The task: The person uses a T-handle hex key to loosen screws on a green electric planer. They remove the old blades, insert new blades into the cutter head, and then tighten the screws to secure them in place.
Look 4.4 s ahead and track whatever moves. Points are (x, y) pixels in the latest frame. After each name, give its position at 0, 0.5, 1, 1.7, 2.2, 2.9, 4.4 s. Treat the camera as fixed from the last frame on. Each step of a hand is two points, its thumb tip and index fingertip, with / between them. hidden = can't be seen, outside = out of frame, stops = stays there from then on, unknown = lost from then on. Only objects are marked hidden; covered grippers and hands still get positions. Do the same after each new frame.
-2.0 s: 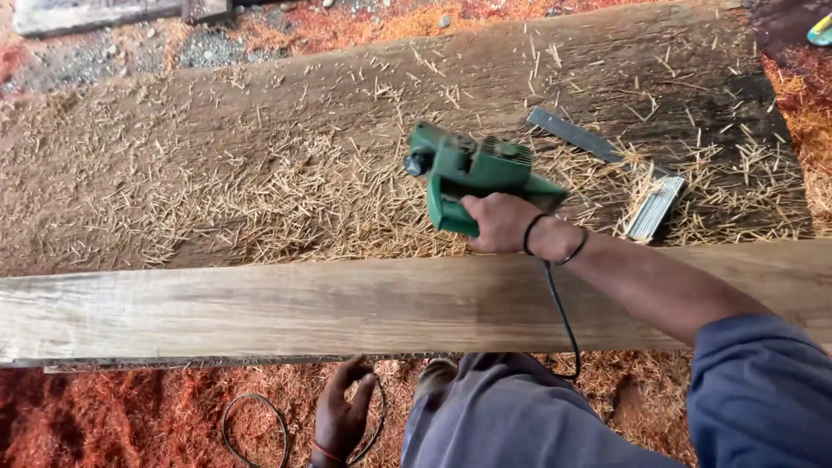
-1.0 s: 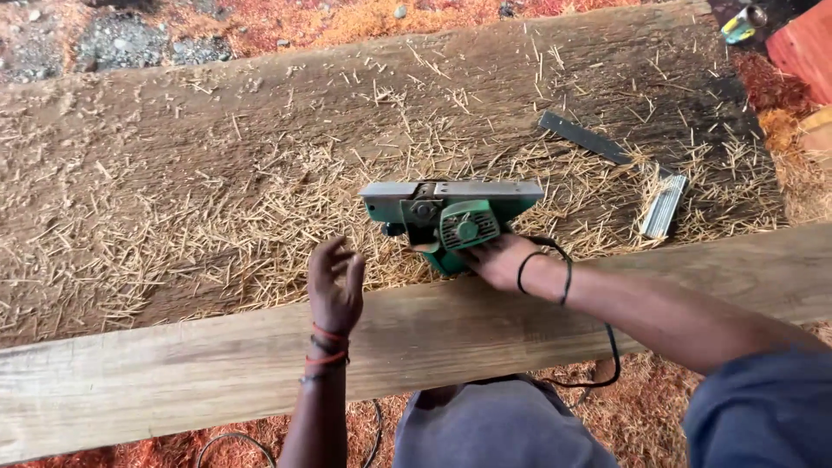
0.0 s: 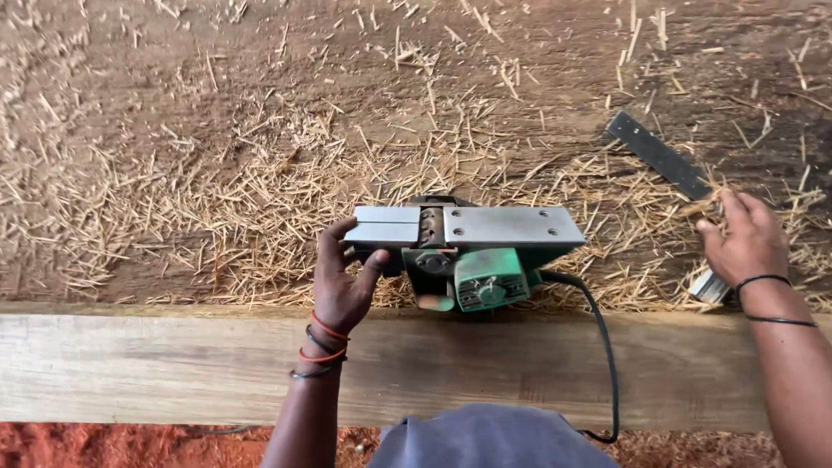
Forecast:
green electric planer: (465, 247) (456, 236) (455, 230) (462, 230) (466, 233) stops
left hand: (386, 254)/(355, 221) (434, 265)/(429, 231) (427, 264)/(439, 232) (438, 260)/(440, 239) (452, 261)/(443, 242) (457, 263)/(445, 242) (442, 270)/(439, 240)
right hand: (707, 223)/(727, 191) (708, 226)/(727, 191) (714, 223)/(726, 187) (720, 220)/(727, 187) (753, 231)/(747, 261) (760, 234)/(755, 264) (709, 216)/(722, 184)

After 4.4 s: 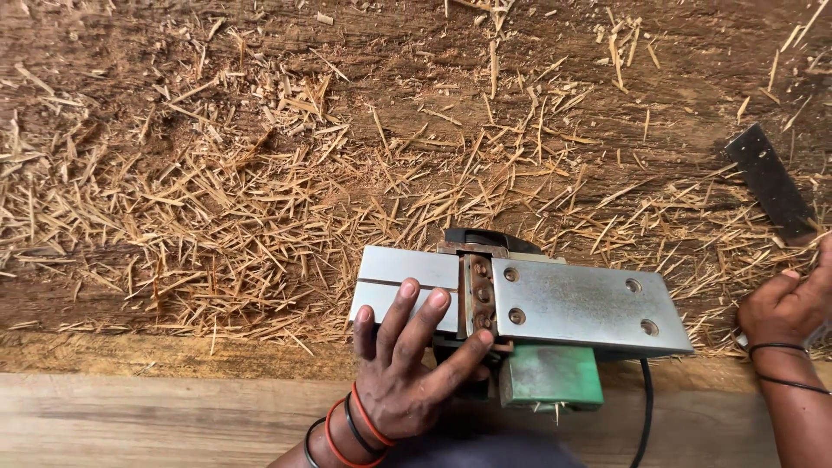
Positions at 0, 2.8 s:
green electric planer: (516, 317) (561, 329)
left hand: (483, 356)/(488, 324) (523, 352)/(519, 300)
right hand: (797, 273)/(831, 240) (749, 164)/(770, 121)

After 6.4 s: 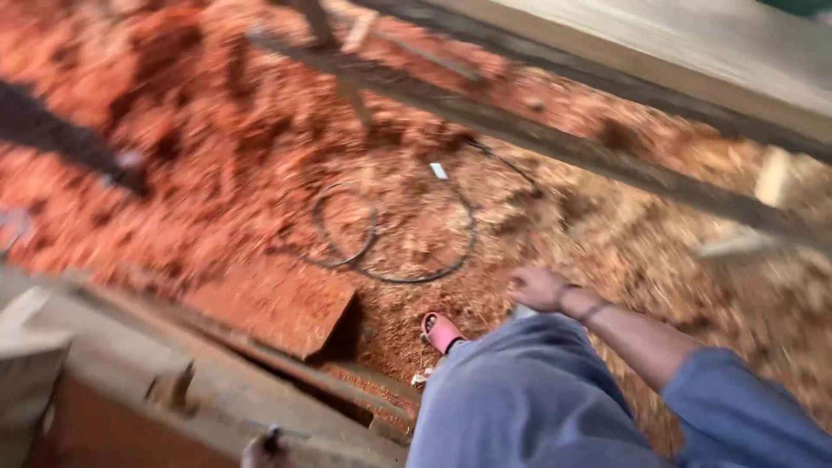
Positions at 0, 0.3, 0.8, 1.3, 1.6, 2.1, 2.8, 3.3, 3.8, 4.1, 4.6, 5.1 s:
metal T-handle hex key: (274, 437) (501, 330) (707, 394) (792, 443) outside outside outside outside outside outside outside outside
left hand: (290, 457)/(287, 452) (478, 328)/(478, 325) (671, 402)/(686, 388) (725, 325)/(744, 304) (803, 118)/(824, 63) outside (825, 5)/outside (801, 5)/outside outside outside outside outside
right hand: (510, 299)/(519, 287) (517, 320)/(506, 329) (712, 406)/(703, 396) (807, 455)/(789, 430) outside outside outside outside outside outside outside outside

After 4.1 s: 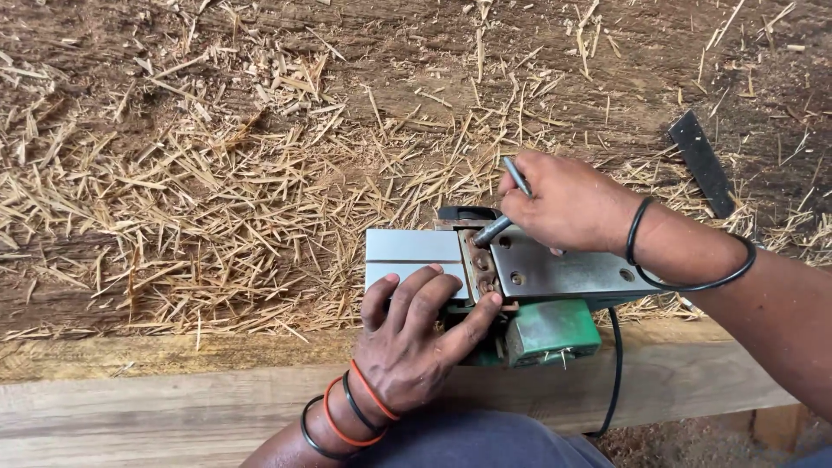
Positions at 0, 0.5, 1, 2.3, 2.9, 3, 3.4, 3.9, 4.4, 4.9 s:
green electric planer: (511, 279) (508, 280) (509, 281) (501, 281) (502, 280) (503, 279) (499, 294) stops
metal T-handle hex key: (507, 216) (495, 218) (498, 220) (519, 246) (516, 237) (515, 238) (494, 260) (523, 275) (517, 266) (521, 281)
left hand: (469, 328)/(497, 291) (471, 325)/(495, 290) (470, 334)/(497, 292) (459, 333)/(490, 297) (466, 337)/(492, 296) (468, 338)/(494, 296) (456, 345)/(482, 309) (462, 344)/(485, 312) stops
right hand: (513, 203)/(516, 205) (505, 190)/(524, 196) (503, 205)/(497, 198) (521, 246)/(537, 244) (506, 236)/(530, 231) (502, 236)/(529, 232) (478, 238)/(514, 245) (507, 274)/(534, 272) (508, 263)/(527, 265) (506, 270)/(526, 266)

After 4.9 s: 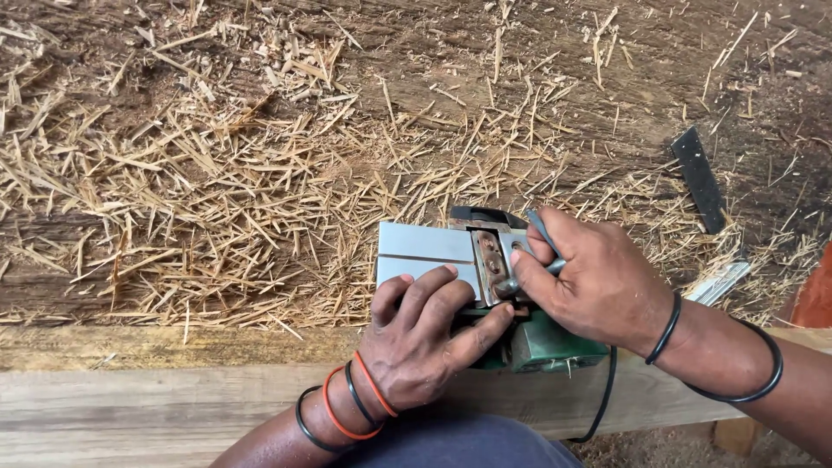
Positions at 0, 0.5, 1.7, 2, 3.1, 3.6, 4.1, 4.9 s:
metal T-handle hex key: (537, 273) (543, 270) (585, 247) (552, 269) (534, 237) (535, 240) (526, 218) (569, 157)
right hand: (522, 262)/(543, 258) (525, 263)/(547, 259) (580, 222)/(582, 228) (526, 263)/(531, 252) (517, 230)/(530, 254) (524, 243)/(527, 248) (509, 204)/(528, 231) (567, 167)/(557, 168)

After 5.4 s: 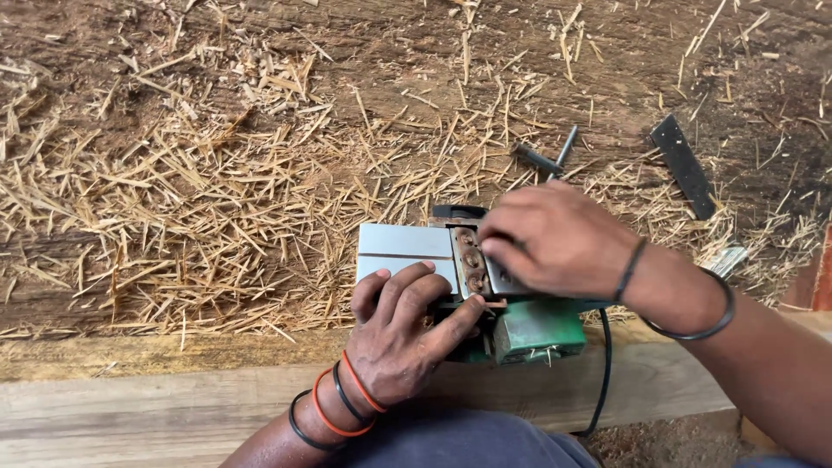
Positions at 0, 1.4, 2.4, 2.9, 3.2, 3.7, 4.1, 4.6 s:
right hand: (498, 234)/(491, 232) (493, 255)/(479, 260) (492, 248)/(476, 252) (479, 255)/(482, 248) (470, 265)/(474, 247) (489, 249)/(471, 249) (482, 261)/(472, 248) (488, 249)/(470, 253)

